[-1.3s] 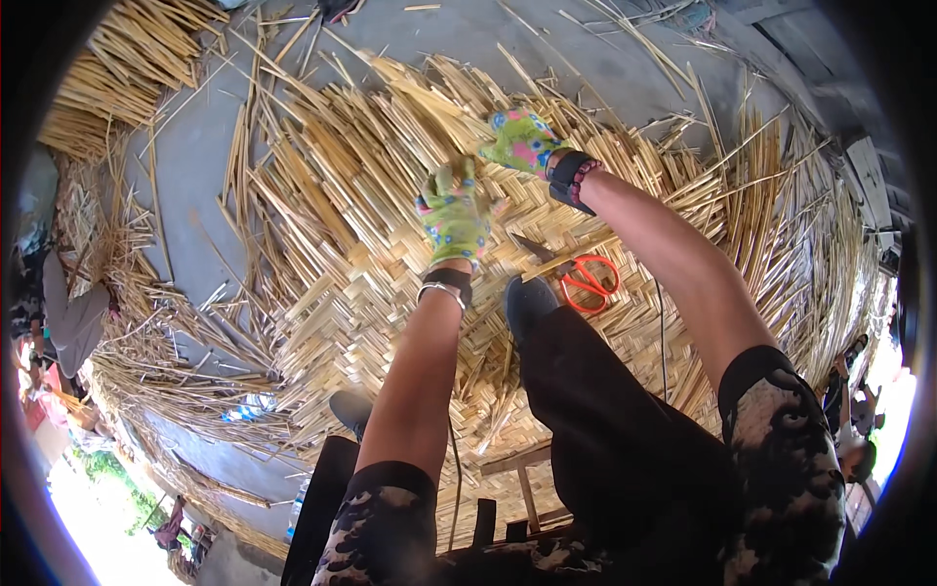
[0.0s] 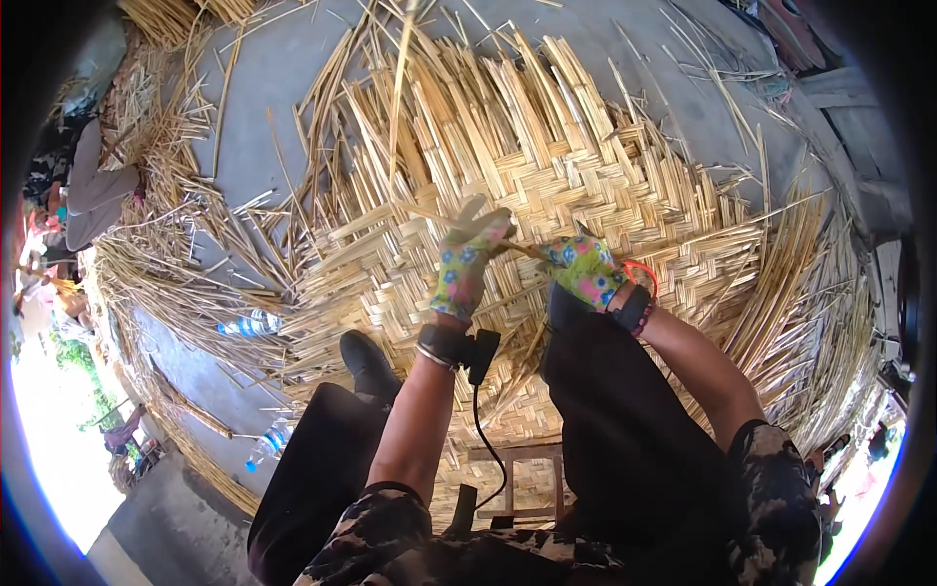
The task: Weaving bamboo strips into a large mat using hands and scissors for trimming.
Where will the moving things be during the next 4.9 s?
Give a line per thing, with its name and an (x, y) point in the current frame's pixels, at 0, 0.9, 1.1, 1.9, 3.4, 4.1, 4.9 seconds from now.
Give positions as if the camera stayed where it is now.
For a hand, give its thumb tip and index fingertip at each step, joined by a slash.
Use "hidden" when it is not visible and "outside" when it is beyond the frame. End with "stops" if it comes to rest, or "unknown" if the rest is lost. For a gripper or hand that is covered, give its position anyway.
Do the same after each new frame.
long thin bamboo strip: (515, 248) (528, 217) (540, 217) (548, 234) (521, 201) (498, 159) (494, 145)
left hand: (491, 220)/(481, 201) (445, 223)/(444, 210) (542, 221)/(545, 206) (527, 232)/(529, 218) (476, 189)/(471, 179) (454, 156)/(440, 149) (453, 150)/(456, 151)
right hand: (547, 268)/(539, 254) (671, 223)/(665, 205) (611, 245)/(599, 230) (580, 213)/(563, 218) (609, 232)/(605, 232) (560, 114)/(553, 115) (518, 90)/(515, 90)

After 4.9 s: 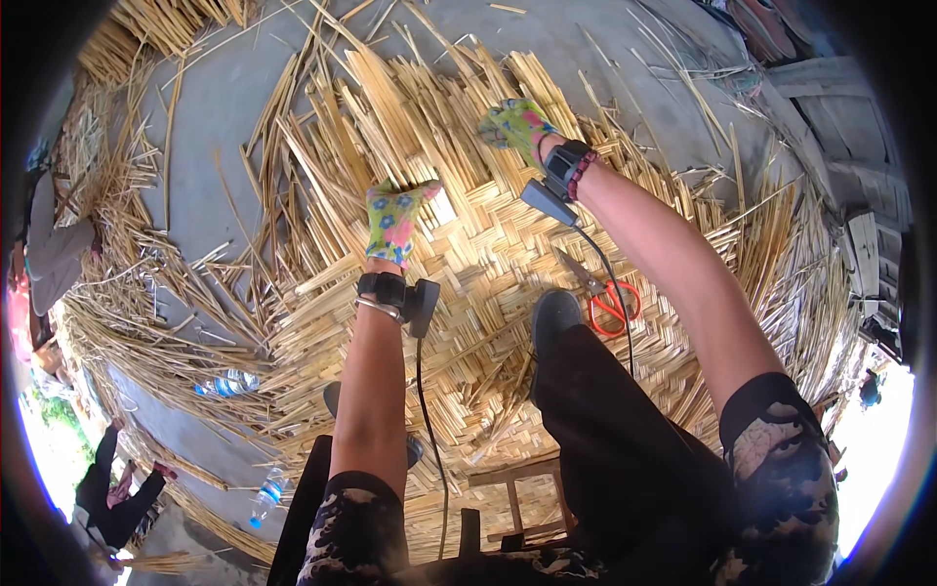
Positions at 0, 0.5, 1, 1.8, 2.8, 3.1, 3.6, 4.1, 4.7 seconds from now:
long thin bamboo strip: (461, 173) (462, 176) (464, 165) (454, 156) (436, 199) (433, 198) (434, 191) (429, 192) (464, 182)
left hand: (417, 184)/(421, 184) (422, 193)/(421, 189) (373, 125)/(401, 121) (391, 183)/(382, 177) (355, 236)/(337, 218) (349, 214)/(333, 203) (379, 203)/(372, 191) (361, 212)/(355, 200) (355, 244)/(348, 238)
right hand: (482, 110)/(479, 110) (483, 130)/(476, 131) (502, 127)/(496, 119) (502, 138)/(502, 131) (401, 225)/(399, 217) (400, 224)/(399, 214) (403, 202)/(409, 191) (392, 210)/(391, 200) (403, 235)/(390, 212)

